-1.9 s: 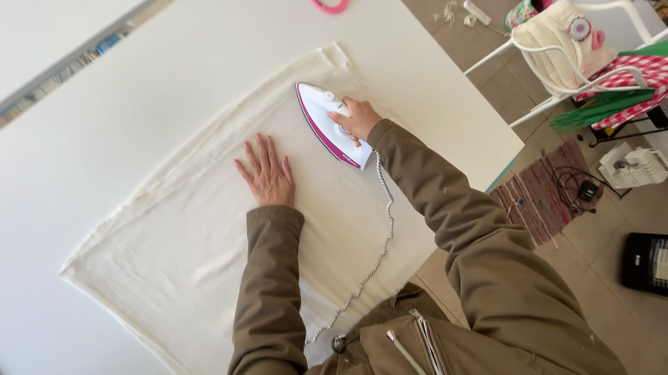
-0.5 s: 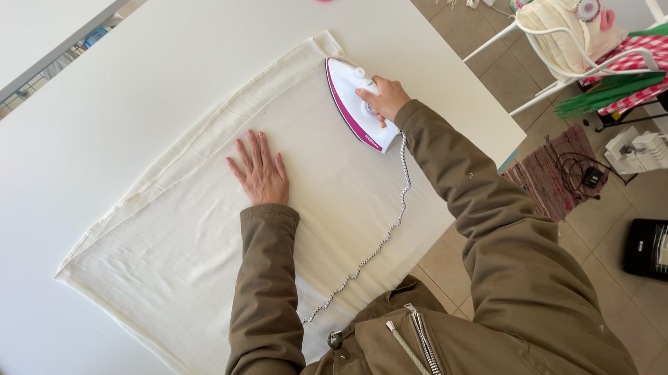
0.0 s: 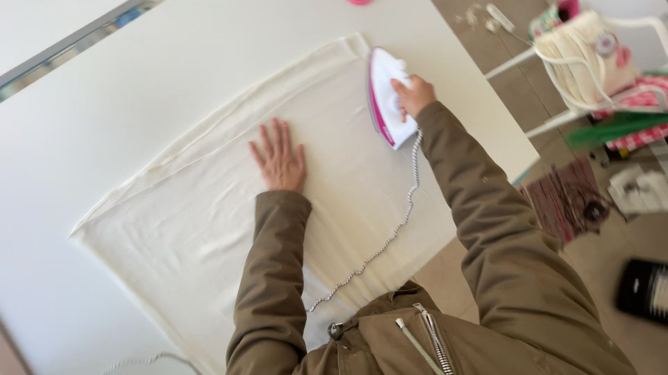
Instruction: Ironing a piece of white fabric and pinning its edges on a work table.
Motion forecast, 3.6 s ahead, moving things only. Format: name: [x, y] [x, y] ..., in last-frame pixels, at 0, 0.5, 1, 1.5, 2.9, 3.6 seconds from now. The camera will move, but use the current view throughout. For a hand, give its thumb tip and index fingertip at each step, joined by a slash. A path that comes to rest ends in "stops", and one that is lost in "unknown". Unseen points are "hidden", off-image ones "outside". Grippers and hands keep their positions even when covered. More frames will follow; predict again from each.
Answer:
white and magenta iron: [391, 99] [300, 248] [248, 260] [187, 270] [183, 209] [320, 136]
left hand: [301, 141]/[283, 116] [194, 257]/[164, 244] [193, 292]/[166, 281] [186, 298]/[158, 288] [166, 231]/[142, 213] [160, 212]/[130, 198]
right hand: [391, 82]/[399, 89] [319, 246]/[314, 224] [265, 247]/[263, 227] [195, 256]/[196, 238] [180, 202]/[197, 189] [322, 121]/[330, 120]

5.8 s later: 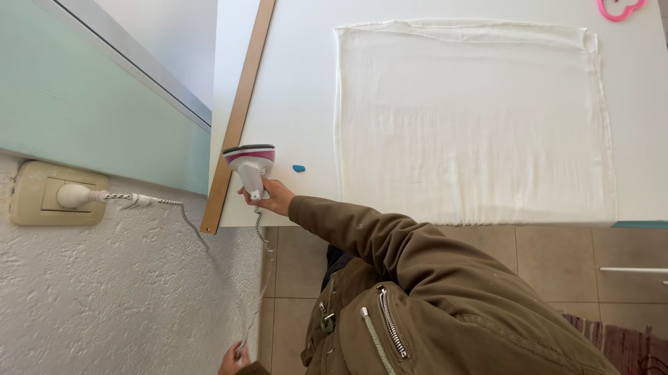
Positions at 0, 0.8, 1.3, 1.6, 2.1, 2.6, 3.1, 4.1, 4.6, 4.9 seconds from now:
white and magenta iron: [250, 169] [192, 187] stops
white fabric: [472, 125] [472, 125] [472, 125] [453, 82] [438, 99] [419, 135] [400, 138] [412, 143] [441, 218] [426, 272]
left hand: [252, 362]/[245, 350] [303, 227]/[303, 210] [298, 111]/[283, 98] [296, 87]/[281, 74] [293, 62]/[284, 60] [289, 131]/[295, 128] [318, 73]/[320, 50] [300, 124]/[296, 117] [229, 320]/[241, 321] outside
right hand: [249, 203]/[245, 191] [352, 182]/[351, 167] [528, 114]/[538, 103] [537, 81]/[547, 64] [538, 64]/[546, 59] [566, 139]/[560, 133] [525, 87]/[532, 70] [571, 150]/[574, 149] outside outside

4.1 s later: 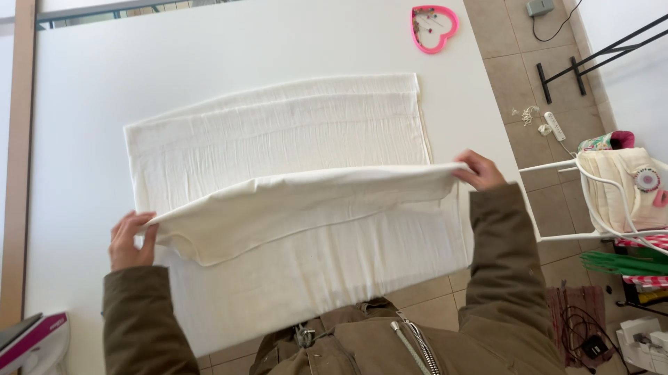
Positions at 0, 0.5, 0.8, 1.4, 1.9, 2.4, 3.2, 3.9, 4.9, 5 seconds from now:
white fabric: [297, 203] [333, 320] [343, 368] [356, 370] [373, 363] [382, 339] [345, 306] [305, 207] [302, 143] [302, 143]
left hand: [158, 228]/[150, 222] outside outside outside outside outside outside [251, 322]/[253, 318] [185, 214]/[148, 195] [192, 193]/[162, 170]
right hand: [453, 172]/[455, 168] outside outside outside outside outside [484, 351]/[483, 341] [425, 256]/[425, 250] [403, 66]/[408, 49] [405, 63]/[409, 44]

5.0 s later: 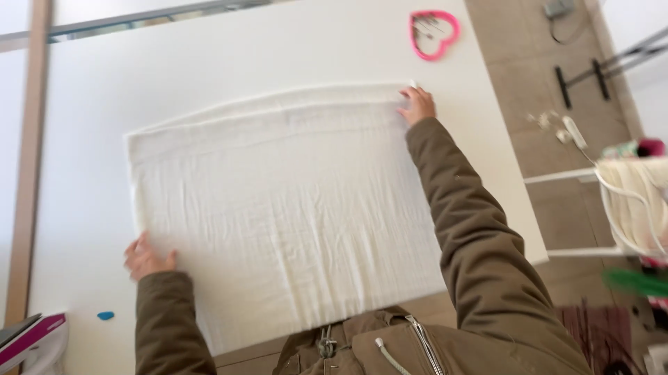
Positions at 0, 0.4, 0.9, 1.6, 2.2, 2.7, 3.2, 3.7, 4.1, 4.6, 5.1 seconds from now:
white fabric: [287, 208] [283, 206] [281, 189] [283, 179] [286, 180] [293, 162] [306, 141] [307, 135] [306, 134] [305, 135] [301, 125]
left hand: [173, 251]/[141, 230] [246, 132]/[241, 108] [278, 116]/[279, 104] [279, 81]/[272, 81] [309, 99]/[296, 86] [372, 88]/[362, 71] [395, 73]/[391, 65] [397, 67]/[391, 63] stops
right hand: [398, 110]/[401, 91] [392, 108]/[395, 101] [395, 128]/[388, 124] [392, 77]/[397, 74] [393, 82]/[398, 74] [396, 79]/[400, 74] [406, 33]/[408, 23] [422, 33]/[420, 24] [404, 30]/[411, 25] [405, 33]/[408, 33] [415, 41]/[418, 30]

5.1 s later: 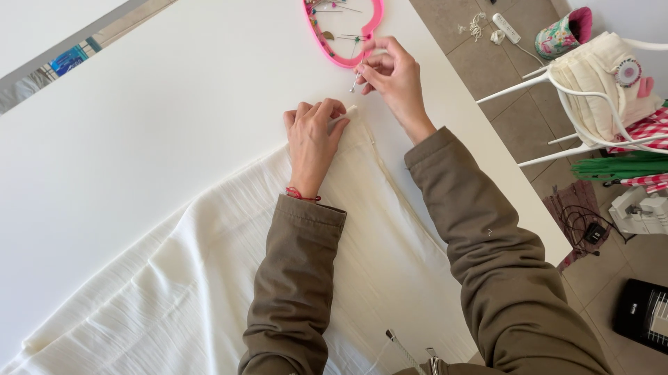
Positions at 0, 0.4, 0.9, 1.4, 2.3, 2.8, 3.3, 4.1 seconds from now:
white fabric: [256, 271] [254, 274] [254, 276] [252, 280] [256, 281] [260, 281] [257, 277] [257, 289]
red-headed sewing pin: hidden [394, 80] [373, 128] [358, 128] [357, 120] stops
silver-headed sewing pin: [355, 82] [362, 100] [362, 100] [362, 100] [362, 100] [360, 89] [358, 80] hidden
left hand: [347, 120]/[341, 112] [351, 125]/[345, 120] [344, 121]/[347, 112] [345, 124]/[339, 111] [326, 121]/[330, 94] [286, 149]/[280, 135] [271, 169]/[260, 150] [271, 163]/[258, 165]
right hand: [361, 66]/[361, 48] [385, 79]/[385, 80] [374, 119]/[371, 123] [362, 128]/[364, 128] [351, 102]/[376, 78] [434, 61]/[440, 61] [361, 79]/[355, 78] [300, 153]/[298, 151]

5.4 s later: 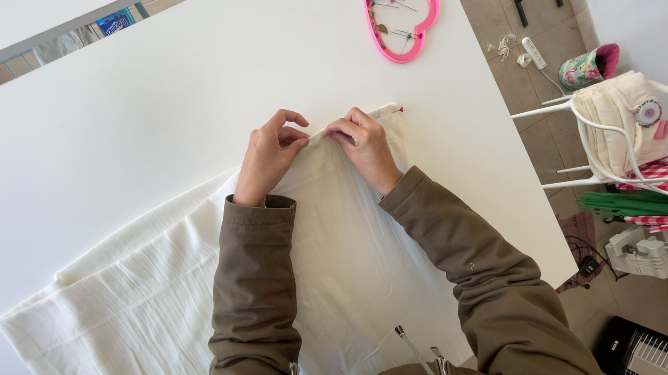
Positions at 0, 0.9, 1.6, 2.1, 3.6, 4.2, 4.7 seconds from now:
white fabric: [282, 266] [282, 267] [281, 268] [283, 264] [243, 280] [246, 296] [243, 328]
thin sewing pin: hidden hidden hidden hidden [260, 161] [252, 161] [253, 173]
left hand: [305, 138]/[302, 125] [308, 138]/[297, 134] [308, 137]/[295, 137] [295, 136]/[292, 125] [181, 195]/[170, 199] [194, 180]/[183, 184] [189, 186]/[170, 181]
right hand: [331, 136]/[329, 133] [334, 136]/[332, 133] [329, 139]/[328, 136] [345, 121]/[347, 112] [271, 161]/[273, 156] [262, 156]/[258, 155] [263, 164]/[260, 165]

